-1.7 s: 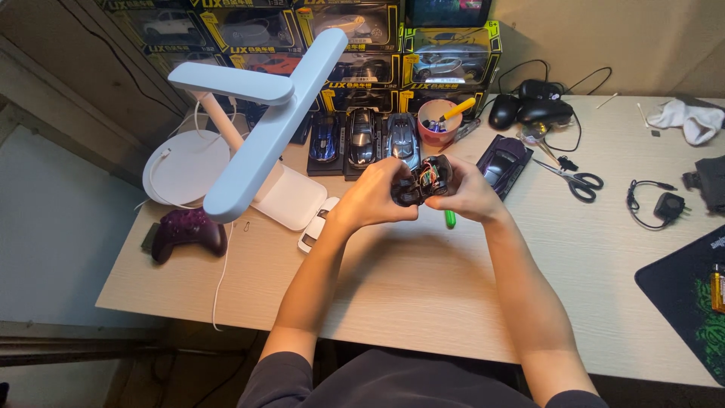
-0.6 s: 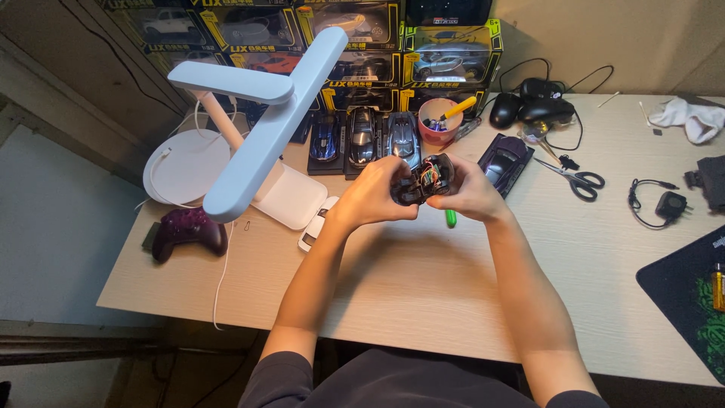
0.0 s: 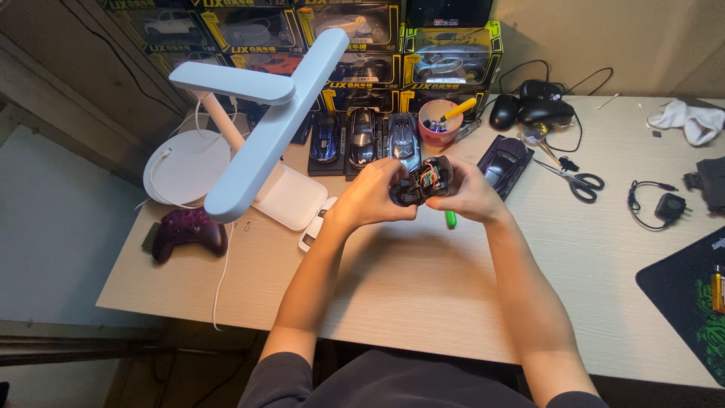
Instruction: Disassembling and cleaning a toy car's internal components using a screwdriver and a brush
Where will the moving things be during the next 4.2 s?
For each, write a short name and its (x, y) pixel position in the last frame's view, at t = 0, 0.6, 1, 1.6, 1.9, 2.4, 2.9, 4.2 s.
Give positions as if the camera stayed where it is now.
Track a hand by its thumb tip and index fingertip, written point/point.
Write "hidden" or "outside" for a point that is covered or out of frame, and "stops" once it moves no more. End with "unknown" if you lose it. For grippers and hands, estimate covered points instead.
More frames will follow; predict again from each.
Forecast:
black toy car chassis with wires: (425, 181) (422, 184) (427, 181) (426, 186) (429, 189) (432, 173) (430, 167) (423, 168)
left hand: (421, 212)/(404, 181) (420, 217)/(400, 186) (422, 211)/(400, 185) (418, 222)/(397, 190) (419, 227)/(398, 195) (423, 204)/(415, 172) (421, 197)/(412, 174) (418, 197)/(400, 178)
right hand: (423, 206)/(426, 176) (422, 208)/(423, 179) (425, 204)/(428, 176) (424, 211)/(420, 171) (425, 215)/(420, 177) (431, 192)/(431, 169) (434, 179)/(428, 157) (423, 180)/(421, 159)

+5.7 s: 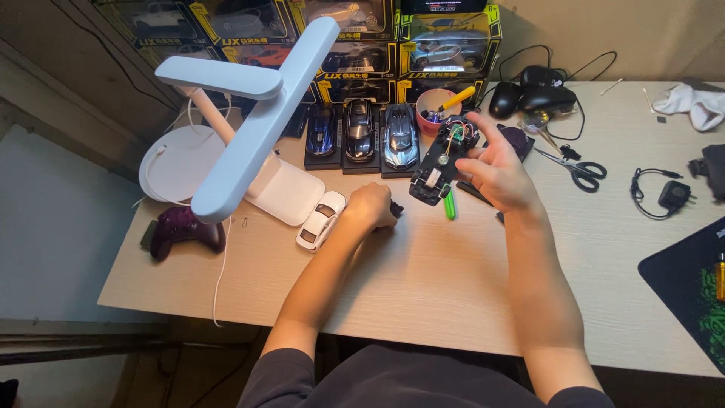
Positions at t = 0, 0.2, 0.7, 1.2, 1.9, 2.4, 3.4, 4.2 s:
black toy car chassis with wires: (443, 160) (443, 164) (429, 164) (391, 147) (403, 169) (402, 167) (413, 183) (417, 187)
purple and black toothbrush: (501, 219) (501, 219) (501, 219) (501, 219) (522, 252) (454, 284) (475, 206) (481, 205)
left hand: (390, 221)/(381, 205) (389, 217)/(379, 200) (411, 147)/(440, 158) (380, 136)/(418, 142) (380, 136)/(425, 151) (385, 138)/(430, 157) (406, 156)/(422, 156) (411, 162)/(432, 164)
right hand: (457, 163)/(469, 114) (456, 170)/(467, 116) (442, 165)/(449, 124) (570, 203)/(571, 190) (521, 222)/(516, 202) (445, 290)/(440, 287) (450, 200)/(436, 208) (450, 201)/(442, 209)

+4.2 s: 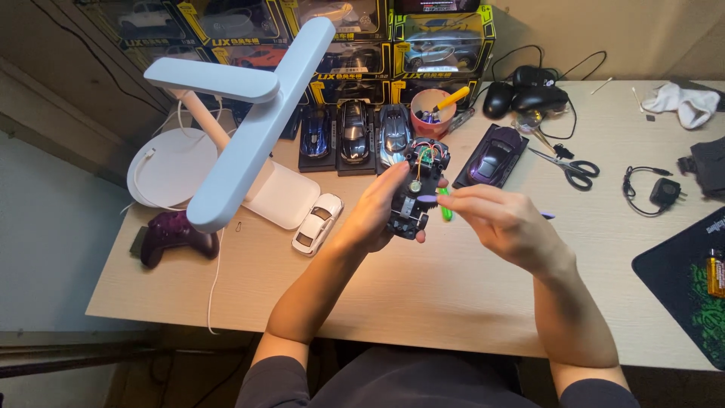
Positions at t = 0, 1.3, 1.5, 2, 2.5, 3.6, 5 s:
black toy car chassis with wires: (417, 188) (417, 191) (416, 191) (419, 193) (427, 194) (425, 189) (408, 175)
left hand: (411, 163)/(432, 165) (415, 172)/(435, 167) (413, 171)/(435, 172) (414, 172)/(434, 172) (407, 165)/(449, 176) (402, 156)/(436, 173) (397, 160)/(425, 157)
right hand: (452, 203)/(444, 210) (481, 200)/(476, 180) (470, 212)/(464, 196) (466, 226)/(460, 208) (476, 208)/(470, 182) (463, 211)/(453, 212) (480, 224)/(462, 203)

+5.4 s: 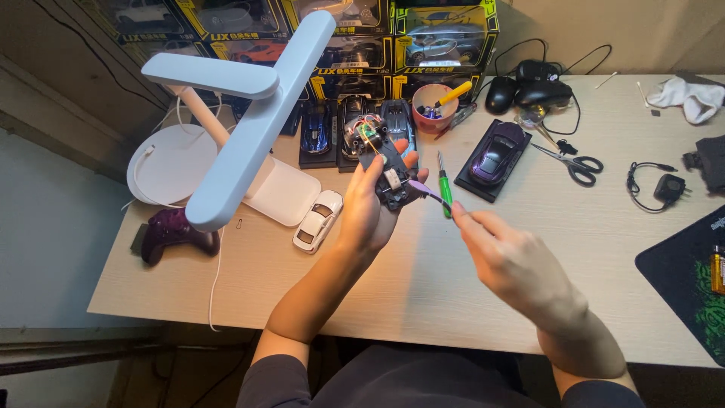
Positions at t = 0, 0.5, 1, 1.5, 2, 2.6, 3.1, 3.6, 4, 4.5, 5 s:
black toy car chassis with wires: (383, 162) (386, 162) (381, 158) (378, 162) (392, 169) (390, 166) (392, 168) (398, 171) (405, 171) (434, 197) (450, 214)
purple and black toothbrush: (458, 214) (449, 222) (465, 216) (438, 228) (438, 225) (442, 229) (446, 232) (447, 232) (505, 221) (523, 182) (511, 178)
left hand: (380, 157)/(391, 145) (382, 158)/(394, 148) (375, 153)/(388, 141) (369, 158)/(381, 144) (386, 165)/(401, 152) (380, 162)/(395, 150) (384, 163)/(401, 151) (390, 169)/(404, 154) (398, 163)/(419, 155) (429, 186)/(451, 173) (444, 205)/(471, 197)
right hand: (469, 230)/(454, 217) (457, 239)/(437, 214) (471, 238)/(455, 213) (451, 248)/(430, 224) (451, 243)/(430, 218) (456, 249)/(433, 226) (460, 252)/(439, 228) (461, 253)/(440, 232) (512, 247)/(503, 218) (537, 204)/(525, 171) (525, 197)/(509, 171)

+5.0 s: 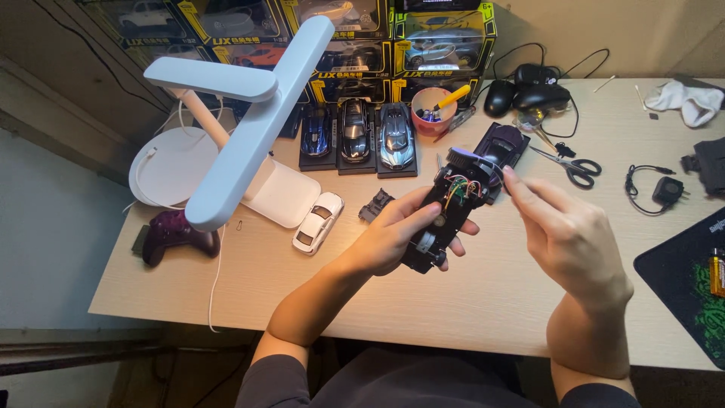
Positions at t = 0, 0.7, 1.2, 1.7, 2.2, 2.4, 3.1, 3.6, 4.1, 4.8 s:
black toy car chassis with wires: (446, 215) (445, 217) (439, 217) (436, 208) (444, 218) (441, 220) (428, 204) (437, 209) (439, 216) (428, 200)
left hand: (441, 207)/(468, 199) (439, 208)/(463, 203) (435, 206)/(460, 201) (432, 200)/(457, 190) (442, 210)/(465, 206) (440, 210)/(462, 210) (424, 193)/(447, 184) (435, 202)/(459, 192) (436, 209)/(460, 207) (424, 189)/(447, 179)
right hand: (521, 199)/(505, 173) (532, 200)/(506, 175) (535, 199)/(514, 174) (530, 206)/(515, 177) (533, 207)/(505, 177) (542, 195)/(518, 171) (507, 213)/(501, 179) (509, 213)/(502, 184) (533, 206)/(509, 175) (504, 213)/(497, 180)

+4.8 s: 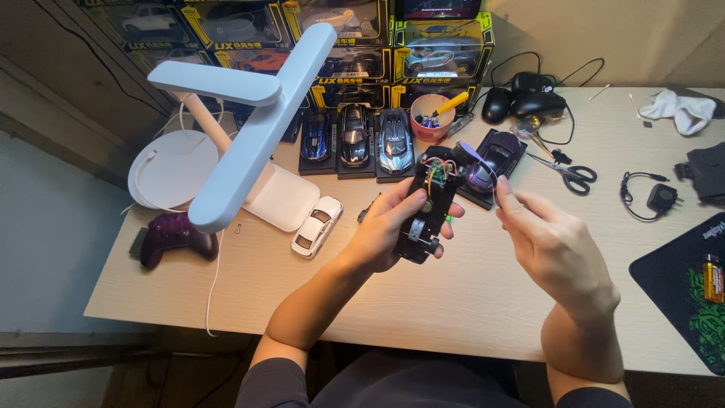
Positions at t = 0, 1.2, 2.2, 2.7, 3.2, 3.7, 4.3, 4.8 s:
black toy car chassis with wires: (428, 204) (412, 193) (418, 189) (426, 199) (428, 201) (415, 193) (416, 214) (418, 251)
purple and black toothbrush: (500, 190) (522, 195) (481, 214) (465, 209) (468, 206) (524, 215) (548, 223) (553, 225)
left hand: (425, 193)/(447, 183) (408, 182)/(427, 177) (402, 173)/(435, 168) (386, 160)/(452, 180) (390, 163)/(447, 192) (402, 170)/(441, 174) (416, 205)/(420, 201) (418, 246)/(407, 244)
right hand: (503, 217)/(497, 185) (536, 216)/(524, 190) (499, 231)/(476, 210) (484, 228)/(458, 204) (491, 223)/(462, 198) (539, 235)/(525, 207) (563, 235)/(547, 222) (568, 239)/(556, 223)

